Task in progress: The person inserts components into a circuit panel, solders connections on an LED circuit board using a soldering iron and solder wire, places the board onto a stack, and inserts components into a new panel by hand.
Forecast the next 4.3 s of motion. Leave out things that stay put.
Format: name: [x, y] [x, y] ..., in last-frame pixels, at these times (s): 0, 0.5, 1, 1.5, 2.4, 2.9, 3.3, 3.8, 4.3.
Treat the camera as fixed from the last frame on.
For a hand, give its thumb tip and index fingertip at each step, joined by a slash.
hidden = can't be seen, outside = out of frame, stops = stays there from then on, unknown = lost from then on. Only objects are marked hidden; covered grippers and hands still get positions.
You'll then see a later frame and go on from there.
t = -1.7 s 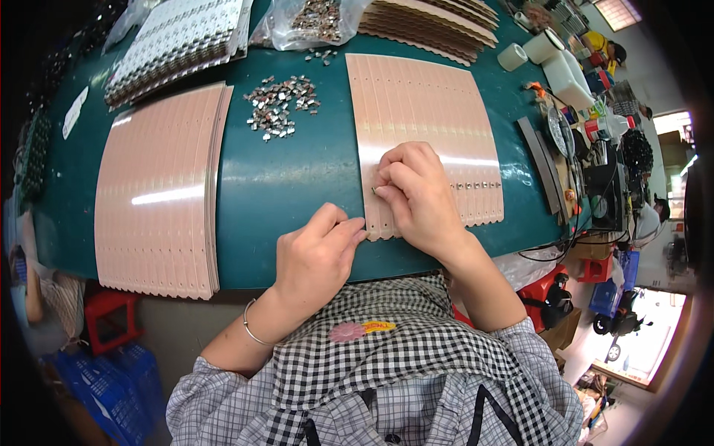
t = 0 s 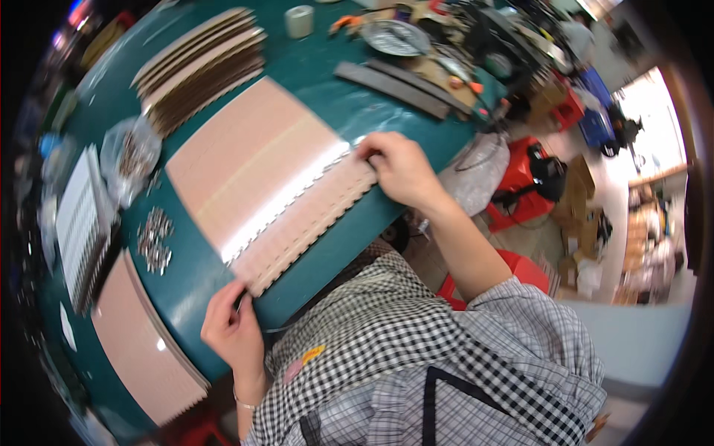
LED circuit panel, white front and copper back: [268, 184] [281, 221] [259, 210] [255, 210] [254, 209] [268, 210] [267, 210] [273, 215] [271, 218]
left hand: [244, 297]/[239, 284] [176, 329]/[161, 333] [158, 309]/[140, 298] [163, 304]/[145, 295] [161, 294]/[147, 290] [178, 306]/[155, 287] [191, 303]/[170, 286] [216, 303]/[191, 274] [216, 305]/[192, 275]
right hand: [375, 159]/[364, 153] [394, 168]/[394, 136] [369, 147]/[365, 131] [378, 141]/[367, 127] [383, 162]/[378, 120] [387, 142]/[382, 112] [392, 151]/[382, 111] [396, 151]/[384, 111] [401, 147]/[384, 111]

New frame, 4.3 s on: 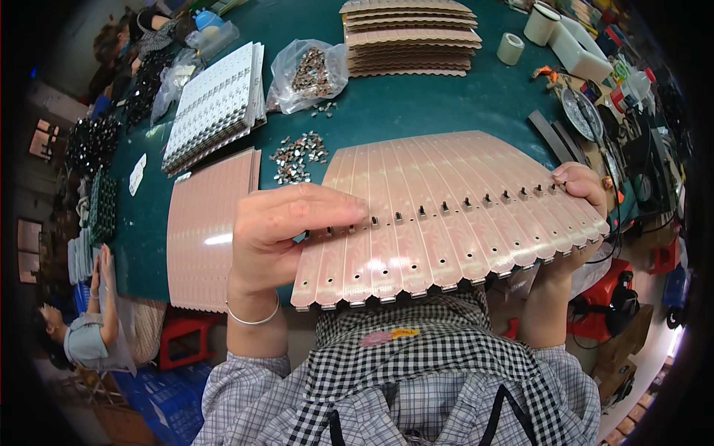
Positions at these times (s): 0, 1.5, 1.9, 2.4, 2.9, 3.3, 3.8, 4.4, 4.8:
LED circuit panel, white front and copper back: [435, 211] [439, 206] [438, 204] [437, 211] [423, 215] [418, 219] [460, 223] [469, 217] [464, 219]
left hand: [361, 257]/[359, 221] [351, 248]/[326, 188] [356, 249]/[330, 188] [360, 255]/[338, 190] [362, 255]/[344, 190] [361, 254]/[346, 196] [337, 254]/[309, 201] [337, 248]/[300, 194] [340, 250]/[305, 195]
right hand: [570, 222]/[567, 184] [513, 273]/[492, 198] [526, 240]/[487, 203] [530, 254]/[478, 209] [530, 264]/[462, 216] [517, 276]/[443, 226] [544, 263]/[544, 168] [557, 236]/[563, 200] [547, 244]/[542, 219]

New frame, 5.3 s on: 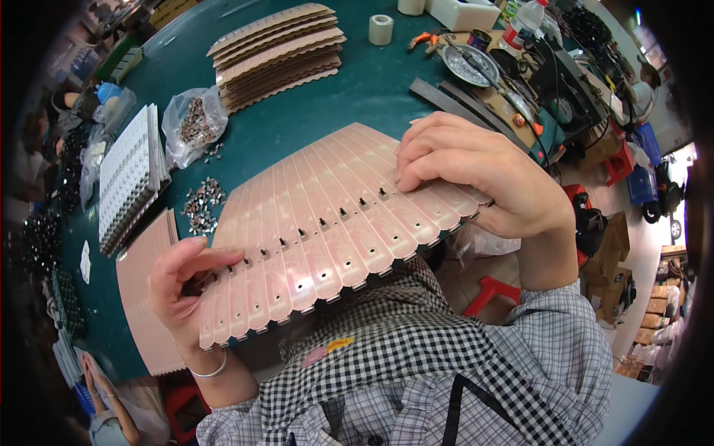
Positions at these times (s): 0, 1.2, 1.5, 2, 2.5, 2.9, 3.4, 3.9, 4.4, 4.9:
LED circuit panel, white front and copper back: [335, 220] [317, 218] [309, 207] [310, 205] [307, 90] [377, 131] [347, 174] [344, 178] [332, 177] [332, 177]
flat dark metal bar: [452, 107] [452, 107] [452, 107] [452, 107] [452, 107] [452, 107] [452, 107] [452, 107] [461, 113] [396, 123]
thin solder wire: hidden hidden hidden hidden hidden hidden hidden [195, 301] [210, 319] [204, 312]
left hand: [247, 284]/[195, 239] [229, 270]/[216, 266] [221, 263]/[205, 259] [236, 271]/[228, 267] [184, 256]/[143, 227] [153, 275]/[162, 247] [152, 285]/[161, 271] [167, 281]/[172, 274] [161, 302]/[165, 296] [166, 298]/[167, 291]
right hand: [446, 206]/[418, 186] [468, 212]/[448, 185] [441, 201]/[421, 173] [372, 256]/[350, 244] [441, 76]/[434, 51] [489, 140]/[481, 152] [411, 219]/[405, 225] [385, 235]/[379, 240] [457, 136]/[463, 115] [421, 140]/[418, 119]

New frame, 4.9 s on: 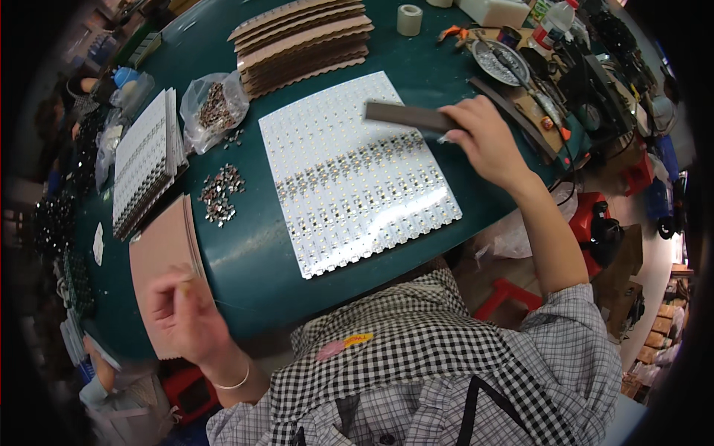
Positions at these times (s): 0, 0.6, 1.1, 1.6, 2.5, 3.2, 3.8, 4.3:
flat dark metal bar: [426, 118] [348, 176] [362, 174] stops
soldering iron: [541, 97] [541, 97] [541, 97] [538, 104] [558, 129] [513, 209] stops
thin solder wire: [218, 302] [235, 264] [253, 260] [359, 226] [420, 184] [436, 186] [438, 186] [429, 188]
left hand: [179, 287]/[180, 280] [224, 273]/[220, 274] [233, 263]/[226, 264] [340, 234]/[332, 233] [409, 188]/[404, 188] [427, 198]/[431, 184] [431, 196]/[432, 188] [417, 195]/[417, 190]
right hand: [450, 137]/[448, 115] [372, 180]/[363, 162] [394, 145]/[391, 121] [537, 82]/[530, 81] [540, 127]/[545, 114] [491, 207]/[502, 198] [490, 208]/[500, 195] [503, 206]/[514, 194]

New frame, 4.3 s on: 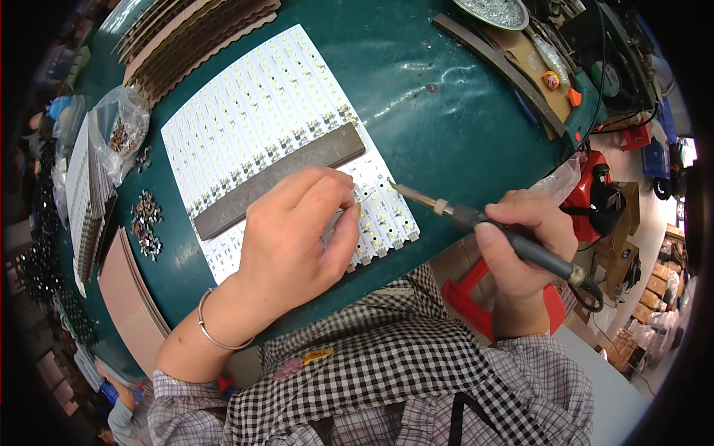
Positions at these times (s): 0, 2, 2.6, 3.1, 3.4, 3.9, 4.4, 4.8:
soldering iron: [502, 235] [501, 227] [519, 197] [548, 78] [516, 215] [472, 232] [468, 237] [484, 230]
thin solder wire: [366, 197] [364, 201] [354, 197] [336, 229] [335, 221] [350, 206] [353, 202] [343, 210]
left hand: [351, 209]/[347, 206] [340, 209]/[339, 208] [335, 208]/[331, 208] [312, 239]/[313, 240] [313, 238]/[314, 235] [331, 221]/[331, 218] [339, 223]/[333, 221] [324, 221]/[322, 219]
right hand: [482, 224]/[500, 208] [479, 218]/[495, 204] [503, 184]/[514, 170] [530, 57]/[541, 42] [498, 204]/[512, 183] [445, 225]/[461, 212] [437, 237]/[452, 219] [457, 228]/[472, 211]

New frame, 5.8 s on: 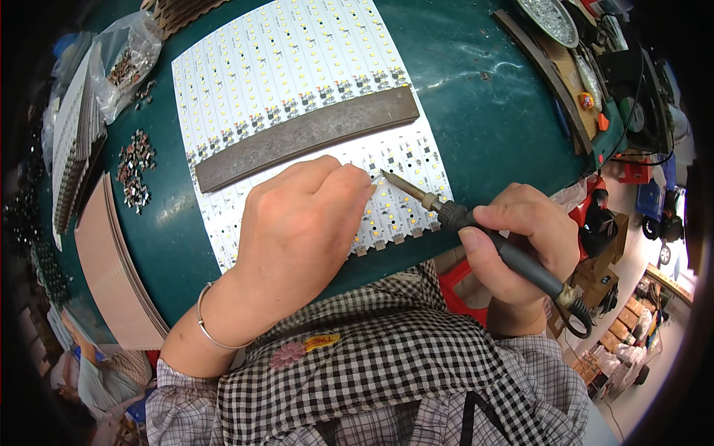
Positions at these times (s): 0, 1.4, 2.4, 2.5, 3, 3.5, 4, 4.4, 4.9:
soldering iron: [489, 236] [489, 238] [446, 256] [446, 255] [589, 89] [465, 243] [447, 255] [471, 245] [432, 258]
thin solder wire: [377, 180] [349, 190] [342, 192] [339, 191] [329, 197] [338, 191] [339, 192] [316, 202] [322, 198]
left hand: [356, 191]/[357, 187] [323, 199]/[322, 199] [329, 207]/[323, 202] [326, 206]/[319, 204] [310, 211]/[307, 209] [320, 207]/[315, 204] [320, 205]/[319, 203] [292, 215]/[288, 215] [308, 212]/[302, 208]
right hand: [462, 230]/[482, 215] [462, 239]/[486, 218] [418, 254]/[440, 235] [422, 251]/[443, 231] [578, 68]/[586, 57] [446, 248]/[453, 220] [425, 258]/[432, 232] [454, 251]/[469, 217] [412, 261]/[424, 228]

